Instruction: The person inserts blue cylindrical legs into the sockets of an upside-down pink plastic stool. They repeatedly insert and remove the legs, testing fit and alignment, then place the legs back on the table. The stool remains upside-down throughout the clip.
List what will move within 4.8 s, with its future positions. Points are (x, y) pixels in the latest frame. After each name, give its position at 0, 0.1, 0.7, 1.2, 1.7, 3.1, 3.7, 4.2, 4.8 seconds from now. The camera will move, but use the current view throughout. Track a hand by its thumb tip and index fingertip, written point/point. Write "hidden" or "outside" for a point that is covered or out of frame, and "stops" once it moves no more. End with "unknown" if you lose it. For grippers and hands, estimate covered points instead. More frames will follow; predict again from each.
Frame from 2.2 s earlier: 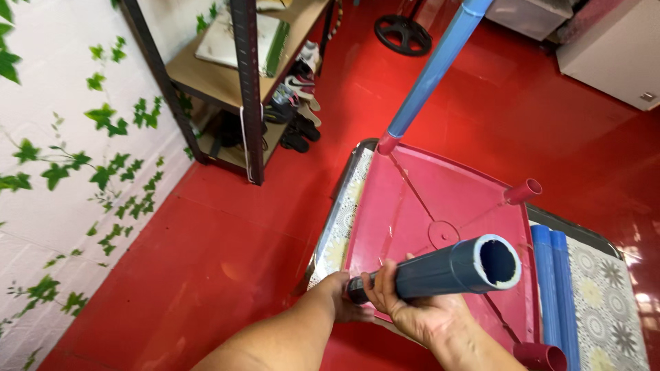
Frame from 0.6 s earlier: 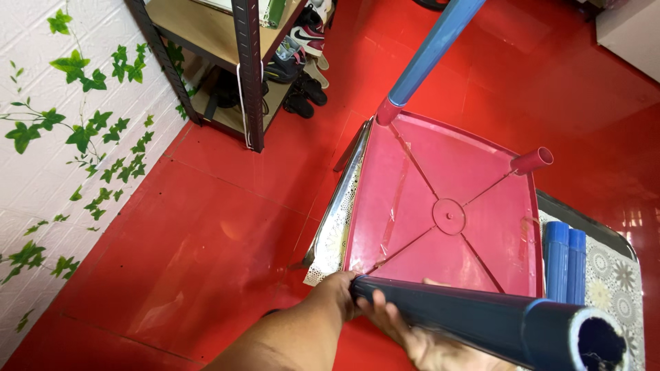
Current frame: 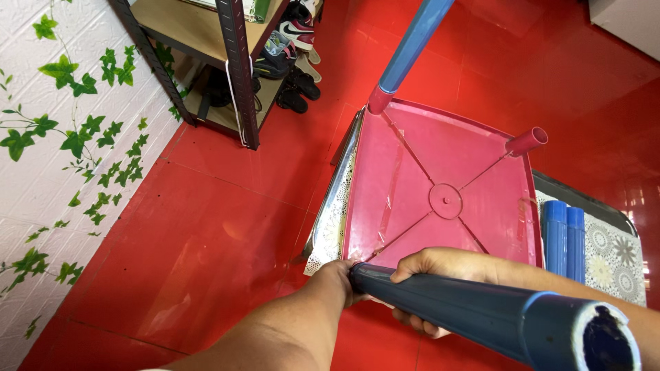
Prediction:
pink plastic stool seat: (444, 201) (445, 201) (450, 204) (442, 206) (447, 214) (447, 214) (468, 214) (487, 224) (516, 232)
blue plastic stool leg: (480, 314) (484, 317) (504, 352) (503, 318) (542, 316) (607, 342) (584, 320) (570, 314) (601, 313)
left hand: (353, 258)/(364, 270) (353, 259)/(363, 270) (353, 262)/(360, 273) (352, 260)/(356, 272) (424, 201)/(403, 206) (641, 322)/(589, 290) (578, 334)/(541, 307) (526, 328)/(497, 316) (419, 286)/(364, 307)
right hand: (395, 280)/(395, 305) (394, 283)/(393, 304) (445, 350)/(393, 284) (511, 360)/(470, 257) (514, 359)/(560, 279) outside (580, 334)/(584, 323) (564, 329)/(574, 323) (587, 315)/(579, 291)

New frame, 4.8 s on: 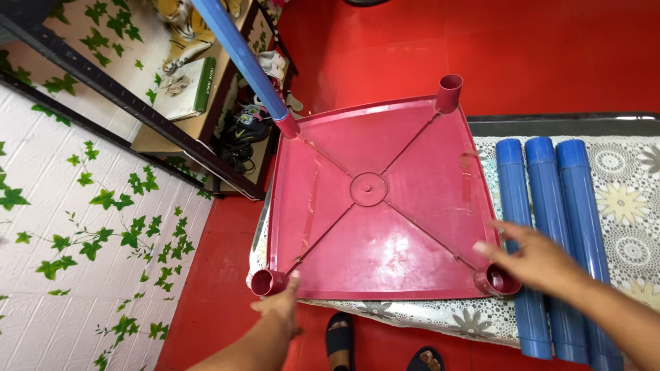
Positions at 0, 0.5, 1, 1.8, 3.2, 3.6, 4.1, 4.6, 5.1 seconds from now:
pink plastic stool seat: (368, 190) (361, 190) (364, 193) (370, 197) (377, 183) (374, 187) (381, 185) stops
blue plastic stool leg: (588, 242) (588, 242) (588, 242) hidden (558, 186) (570, 216) (578, 229) (571, 220) (570, 224)
left hand: (296, 274)/(254, 307) (274, 278)/(240, 294) (267, 269)/(261, 274) (265, 256)/(238, 259) (272, 257)/(261, 247) (269, 260)/(251, 249) (286, 236)/(252, 212) (330, 231)/(305, 192) (327, 228)/(303, 187)
right hand: (480, 249)/(492, 223) (478, 292)/(479, 258) (475, 307)/(477, 281) (473, 300)/(494, 279) (533, 280)/(566, 261) (537, 282)/(574, 261) (547, 273)/(586, 247) (558, 260)/(597, 224) (561, 265)/(601, 227)

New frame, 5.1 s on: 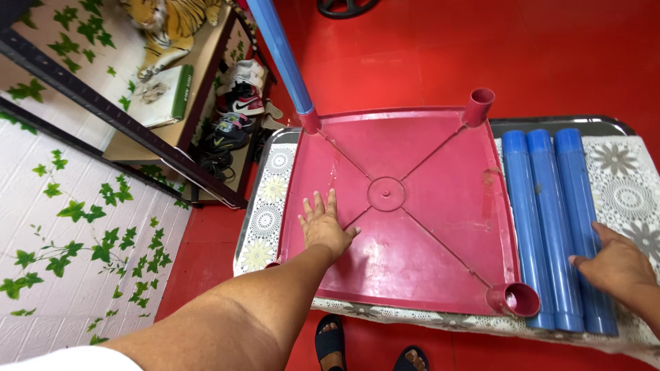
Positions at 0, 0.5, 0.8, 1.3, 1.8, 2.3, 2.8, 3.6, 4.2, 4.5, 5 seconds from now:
pink plastic stool seat: (386, 195) (386, 195) (386, 195) (386, 195) (386, 195) (386, 195) (386, 195) (386, 195) (383, 169) (343, 138) (335, 120)
blue plastic stool leg: (583, 222) (585, 159) stops
blue plastic stool leg: (280, 54) (280, 54) (280, 54) (280, 54) (293, 25) (284, 21) (290, 26) (281, 30) (270, 20) (269, 29) (271, 26)
left hand: (359, 231)/(330, 189) (324, 221)/(294, 183) (300, 200)/(268, 167) (278, 137)/(248, 115) (303, 56)/(285, 42) (299, 48)/(289, 38) (304, 56)/(292, 38) (308, 110)/(314, 117) (298, 93)/(312, 101) (267, 57)/(274, 86) (249, 23)/(257, 62)
right hand: (573, 260)/(604, 224) (477, 192)/(491, 146) (405, 161)/(406, 115) (327, 102)/(334, 62) outside outside outside (255, 5)/outside outside (249, 12)/outside outside

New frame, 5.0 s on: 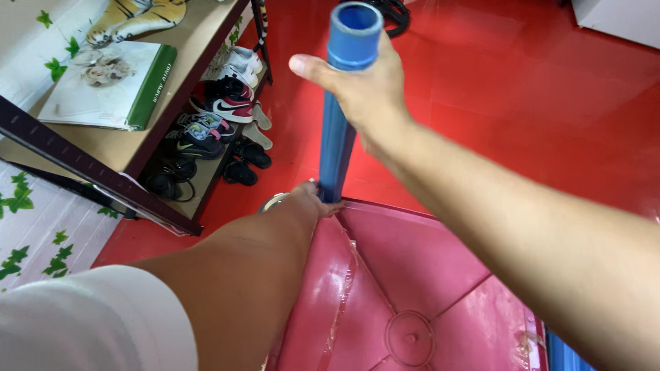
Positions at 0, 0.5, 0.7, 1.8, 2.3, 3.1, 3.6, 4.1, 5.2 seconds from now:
pink plastic stool seat: (410, 332) (414, 334) (411, 333) (412, 327) (408, 328) (417, 345) (407, 346) stops
blue plastic stool leg: (340, 118) (343, 122) (340, 120) (349, 108) (340, 112) (441, 58) (438, 225) (521, 273) outside
left hand: (336, 176)/(317, 225) (348, 165)/(328, 207) (345, 166)/(326, 207) (333, 179)/(308, 217) (336, 167)/(310, 205) (317, 180)/(328, 201) (417, 68)/(440, 127) (601, 158)/(553, 169) outside
right hand: (309, 70)/(343, 44) (303, 71)/(344, 41) (311, 80)/(334, 50) (347, 107)/(336, 63) (316, 88)/(326, 49) (396, 138)/(411, 35) outside/(397, 367) outside outside

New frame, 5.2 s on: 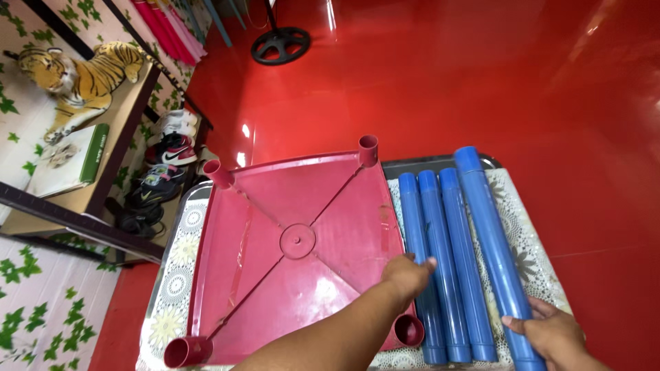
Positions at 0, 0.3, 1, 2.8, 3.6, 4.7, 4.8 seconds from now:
pink plastic stool seat: (297, 241) (290, 244) (294, 250) (291, 226) stops
blue plastic stool leg: (496, 253) (498, 262) (492, 255) hidden (407, 91) (411, 120) (423, 141)
left hand: (433, 260)/(409, 256) (439, 320)/(416, 307) (429, 358)/(414, 339) (388, 287)/(375, 275) (389, 129)/(384, 105) (406, 187)/(400, 156) (416, 211)/(408, 175)

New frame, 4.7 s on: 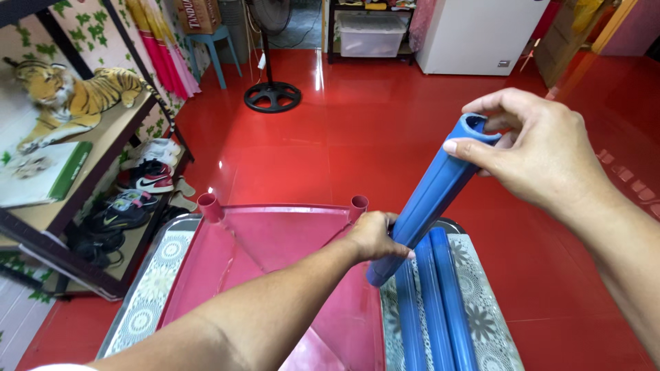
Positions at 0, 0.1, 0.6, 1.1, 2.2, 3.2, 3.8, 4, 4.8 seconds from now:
blue plastic stool leg: (428, 201) (440, 224) (473, 359) outside (412, 188) (388, 131) (382, 130) stops
left hand: (412, 260)/(406, 227) (421, 286)/(413, 247) outside/(429, 358) outside (398, 244)/(389, 217) (384, 171)/(384, 154) (385, 169)/(373, 154) (384, 162)/(380, 141) (384, 158)/(375, 137)
right hand: (455, 148)/(473, 115) (469, 175)/(491, 135) (531, 329)/(559, 274) outside/(587, 366) (428, 141)/(447, 109) (392, 90)/(406, 69) (381, 94)/(396, 73) (382, 96)/(388, 75) (376, 101)/(385, 92)

